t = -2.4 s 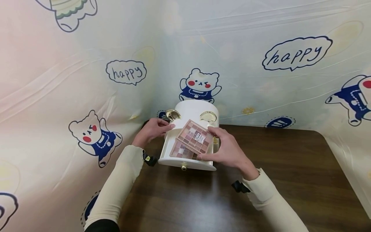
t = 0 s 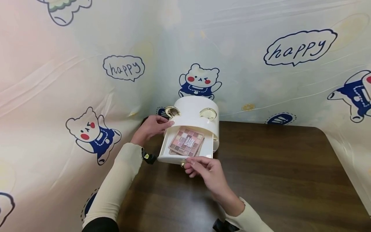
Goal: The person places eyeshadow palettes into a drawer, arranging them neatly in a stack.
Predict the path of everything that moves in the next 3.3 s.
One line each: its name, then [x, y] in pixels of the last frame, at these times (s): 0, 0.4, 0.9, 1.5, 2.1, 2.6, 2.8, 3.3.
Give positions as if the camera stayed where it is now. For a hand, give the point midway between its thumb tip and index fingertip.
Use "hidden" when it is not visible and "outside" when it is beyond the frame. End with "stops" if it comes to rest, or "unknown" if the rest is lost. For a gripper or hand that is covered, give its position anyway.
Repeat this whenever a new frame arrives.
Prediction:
white drawer with gold knob: [186, 155] [186, 155] [186, 155] [186, 155] [186, 153] [186, 146] [187, 142] [189, 135]
right hand: [183, 161] [178, 171] [178, 168] [178, 167] [178, 163] [179, 155] [179, 150] [182, 140]

